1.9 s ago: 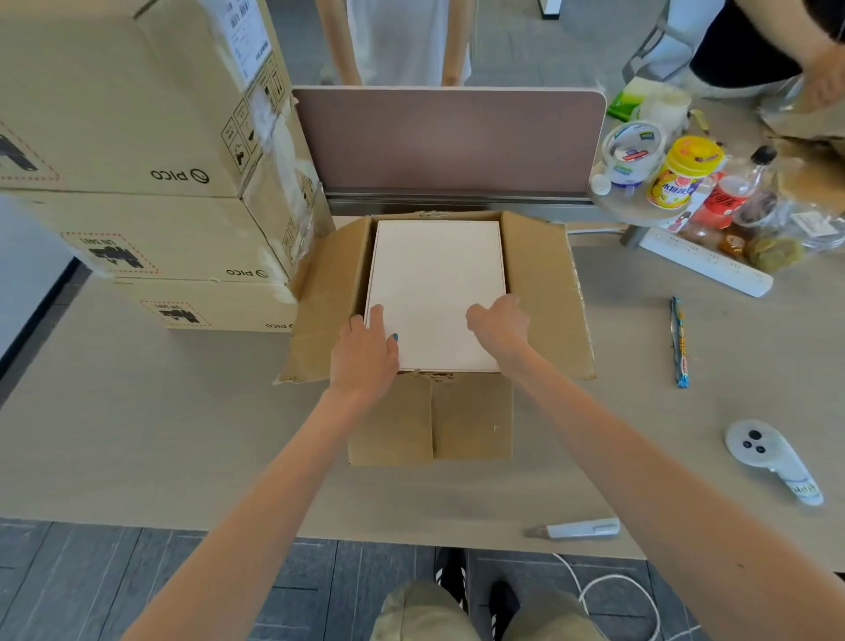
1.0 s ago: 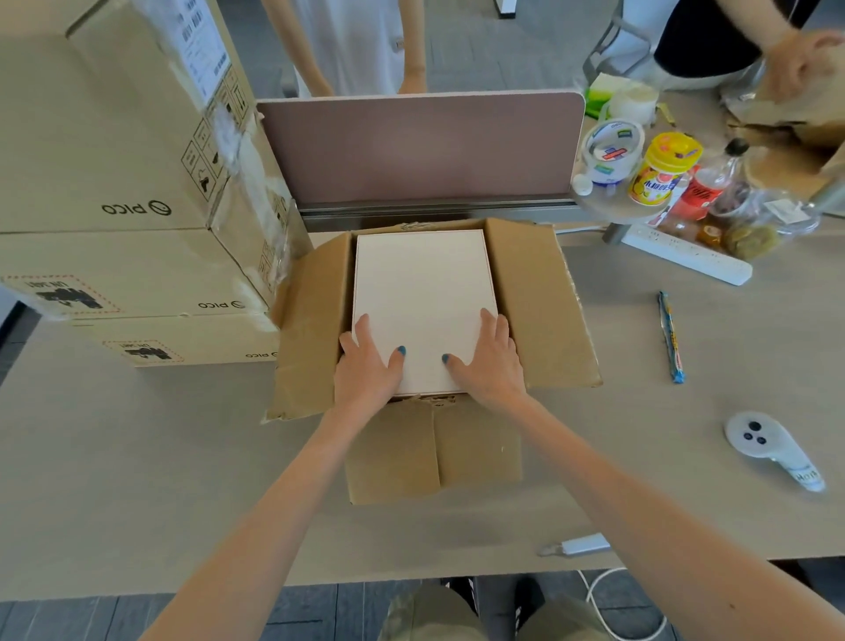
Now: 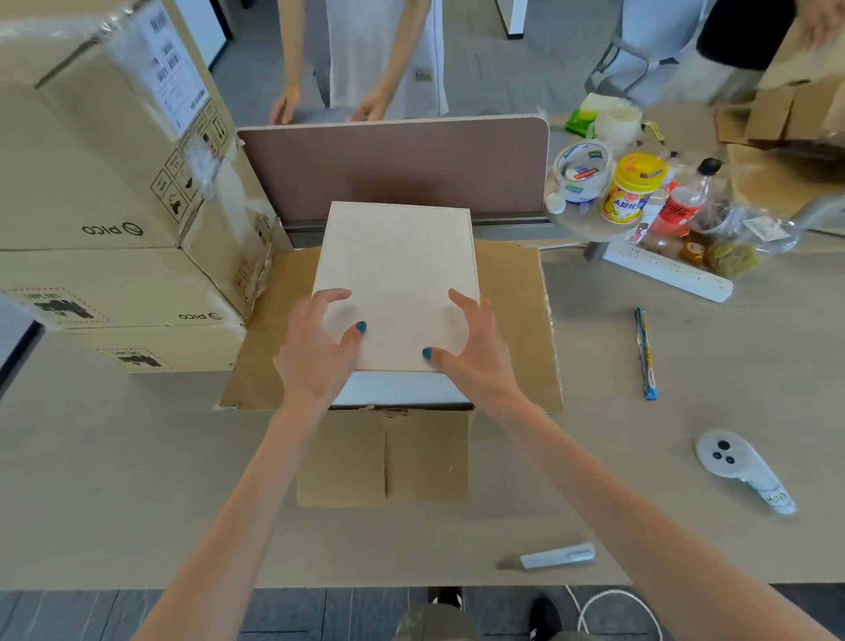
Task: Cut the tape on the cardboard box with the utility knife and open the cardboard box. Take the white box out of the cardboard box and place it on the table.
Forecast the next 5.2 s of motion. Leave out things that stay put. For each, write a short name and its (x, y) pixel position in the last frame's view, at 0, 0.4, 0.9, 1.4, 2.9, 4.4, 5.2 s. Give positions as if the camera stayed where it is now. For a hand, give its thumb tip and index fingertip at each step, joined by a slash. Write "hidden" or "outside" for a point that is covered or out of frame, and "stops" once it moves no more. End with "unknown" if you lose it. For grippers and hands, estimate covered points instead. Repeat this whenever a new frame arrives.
white box: (397, 297) (436, 234) (622, 270) (606, 346) (610, 325) (620, 328) (620, 328)
brown cardboard box: (391, 377) (391, 377) (391, 377) (391, 377) (391, 377) (418, 321) (439, 311)
left hand: (355, 321)/(347, 290) (395, 257)/(383, 208) (611, 283)/(606, 243) (601, 354)/(600, 327) (619, 389)/(603, 336) (447, 367)/(427, 332) (332, 381)/(347, 352)
right hand: (426, 346)/(453, 287) (491, 299)/(529, 225) (708, 324)/(745, 258) (680, 390)/(690, 341) (657, 388)/(663, 334) (604, 399)/(587, 391) (561, 372)/(539, 371)

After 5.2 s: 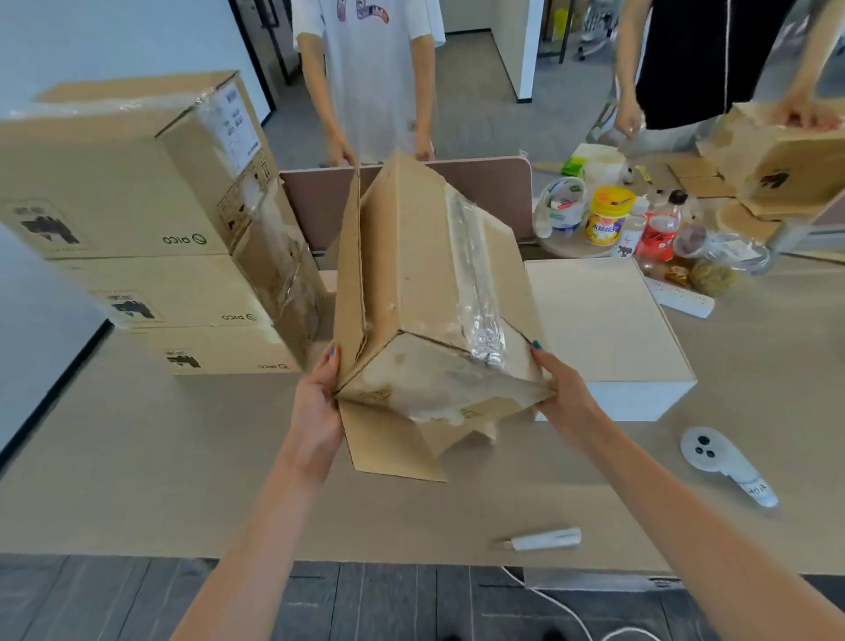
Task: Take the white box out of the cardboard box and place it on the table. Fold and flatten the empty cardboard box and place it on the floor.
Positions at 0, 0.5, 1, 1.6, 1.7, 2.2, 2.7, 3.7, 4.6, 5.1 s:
brown cardboard box: (433, 307) (398, 332) (369, 340) (406, 339) (401, 339) (386, 329) (396, 335) (404, 372) (407, 381) (408, 378)
white utility knife: (543, 539) (543, 539) (543, 539) (543, 539) (543, 539) (543, 539) (543, 539) (543, 539) (540, 535) (541, 508)
left hand: (342, 351)/(356, 335) (315, 406)/(334, 392) (289, 374)/(311, 381) (353, 374)/(348, 378) (341, 378)/(340, 379) (324, 373)/(308, 373) (348, 387)/(327, 352) (361, 416)/(355, 385) (406, 469)/(409, 421) (391, 457)/(410, 422)
right hand: (533, 353)/(515, 354) (455, 354)/(461, 337) (412, 369)/(432, 340) (444, 376)/(474, 351) (437, 376)/(470, 350) (423, 370)/(449, 343) (440, 386)/(462, 371) (453, 403)/(467, 374) (534, 555)/(520, 539) (547, 533)/(522, 509)

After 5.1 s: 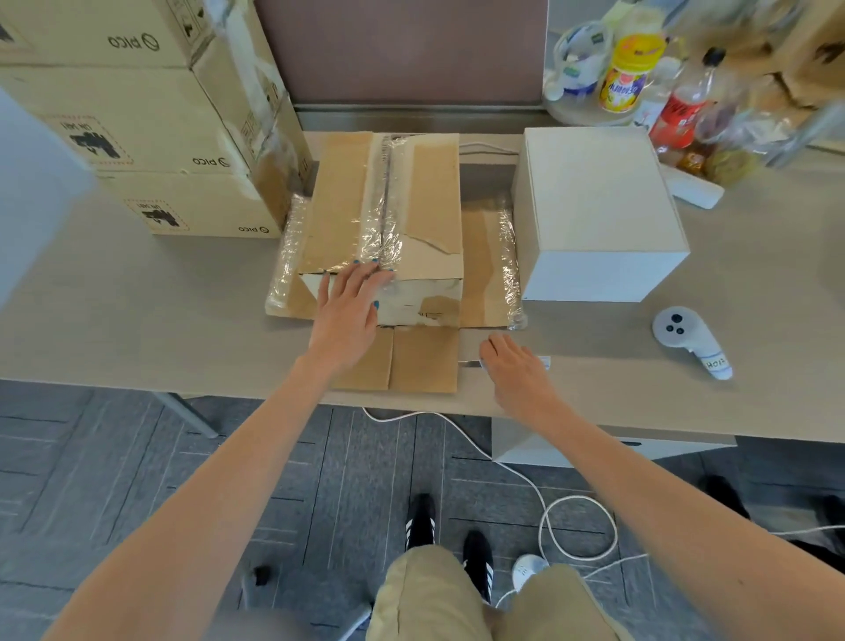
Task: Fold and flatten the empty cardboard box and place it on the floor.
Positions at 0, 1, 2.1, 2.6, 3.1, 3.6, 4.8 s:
white utility knife: (508, 362) (376, 281) (387, 287) (386, 288) (395, 291) (405, 293) (408, 118)
left hand: (366, 304)/(387, 272) (342, 271)/(346, 234) (341, 264)/(342, 246) (354, 278)/(357, 242) (352, 287)/(363, 246) (357, 287)/(363, 245) (376, 158)/(371, 140)
right hand: (510, 382)/(489, 360) (383, 285)/(386, 287) (405, 298)/(401, 285) (401, 303)/(400, 299) (417, 323)/(411, 302) (417, 302)/(423, 301) (416, 127)/(418, 127)

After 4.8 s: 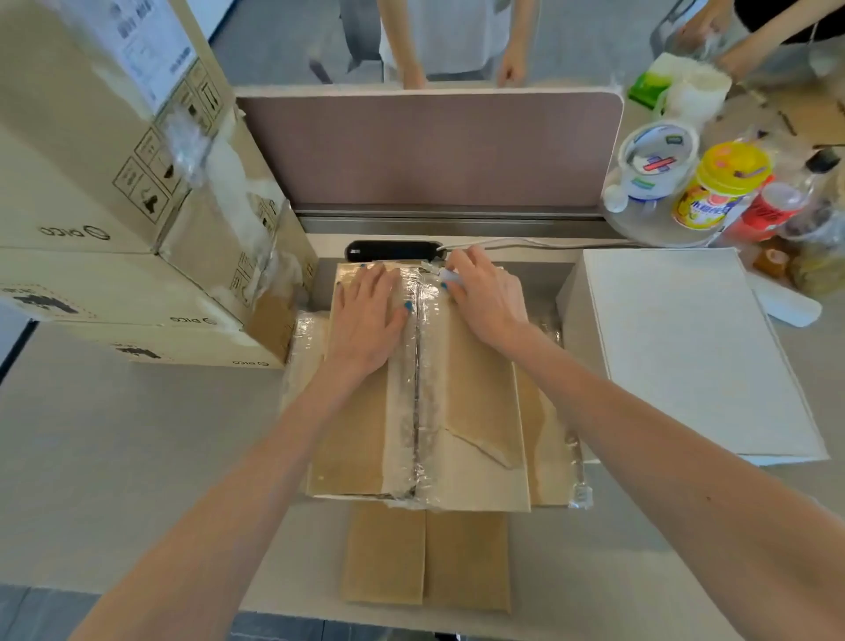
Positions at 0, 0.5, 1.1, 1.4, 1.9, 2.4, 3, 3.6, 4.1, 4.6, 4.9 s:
brown cardboard box: (422, 390) (424, 419) (427, 421) (428, 422) (426, 420) (426, 422) (420, 427) (428, 419) stops
white utility knife: (446, 276) (440, 270) (423, 277) (415, 274) (415, 278) (425, 280) (452, 279) (446, 289) (424, 304) (421, 355) (424, 388)
left hand: (401, 303)/(394, 273) (399, 298)/(387, 279) (387, 306)/(381, 289) (390, 307)/(384, 290) (390, 309)/(383, 289) (390, 310)/(385, 292) (392, 308)/(386, 292) (384, 289)/(384, 287) (385, 287)/(383, 284) (385, 285)/(383, 286) (386, 292)/(387, 278)
right hand: (453, 272)/(455, 268) (444, 257)/(444, 264) (437, 260)/(428, 268) (426, 256)/(418, 266) (423, 261)/(416, 270) (441, 265)/(433, 274) (462, 267)/(459, 268) (446, 283)/(460, 303) (437, 302)/(439, 316) (436, 356)/(443, 365) (442, 388)/(441, 394)

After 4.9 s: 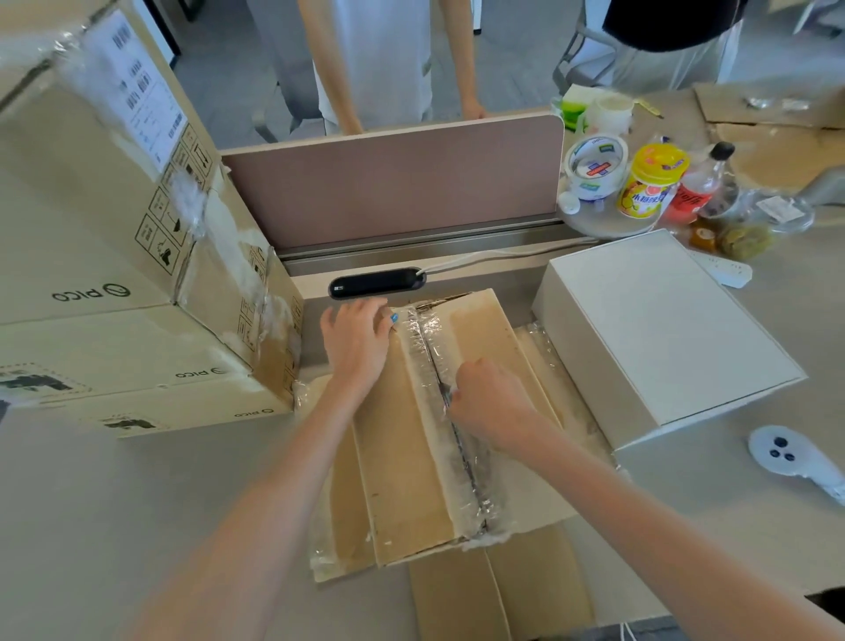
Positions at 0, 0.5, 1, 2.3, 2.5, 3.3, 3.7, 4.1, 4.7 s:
brown cardboard box: (449, 426) (455, 437) (457, 449) (464, 456) (471, 470) (488, 482) (491, 479) (490, 478) (469, 457)
white utility knife: (448, 393) (453, 400) (475, 467) (542, 539) (572, 557) (664, 621) (666, 610) (678, 615) (678, 615)
left hand: (387, 315)/(386, 302) (423, 439)/(409, 398) (433, 491)/(414, 443) (431, 493)/(423, 448) (456, 539)/(455, 494) (493, 585)/(485, 531) (493, 588)/(489, 534) (477, 542)/(469, 503) (461, 475)/(397, 446)
right hand: (464, 390)/(465, 395) (472, 395)/(467, 393) (484, 450)/(494, 463) (548, 515)/(551, 518) (584, 529)/(587, 536) outside/(679, 605) outside/(676, 592) (607, 539)/(610, 523) (546, 504)/(533, 479)

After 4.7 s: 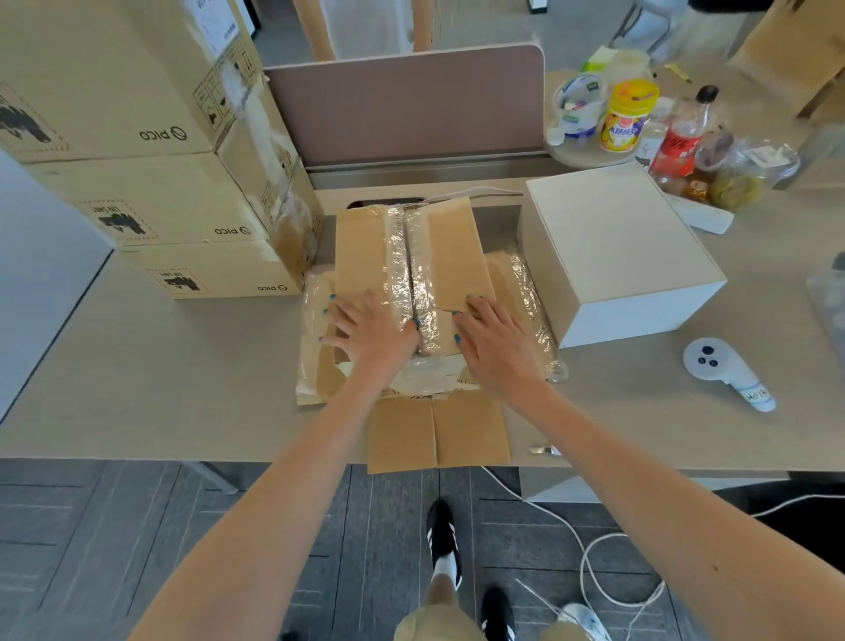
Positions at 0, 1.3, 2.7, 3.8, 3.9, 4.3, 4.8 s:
brown cardboard box: (416, 301) (389, 300) (417, 301) (411, 294) (410, 293) (407, 300) (413, 314)
left hand: (411, 320)/(366, 294) (294, 322)/(274, 295) (333, 321)/(326, 311) (386, 309)/(385, 293) (384, 301)/(381, 292) (354, 276)/(361, 278) (376, 390)/(382, 340)
right hand: (464, 333)/(463, 325) (401, 333)/(438, 281) (505, 296)/(507, 270) (446, 293)/(444, 271) (445, 282)/(441, 267) (435, 250)/(440, 267) (447, 372)/(438, 332)

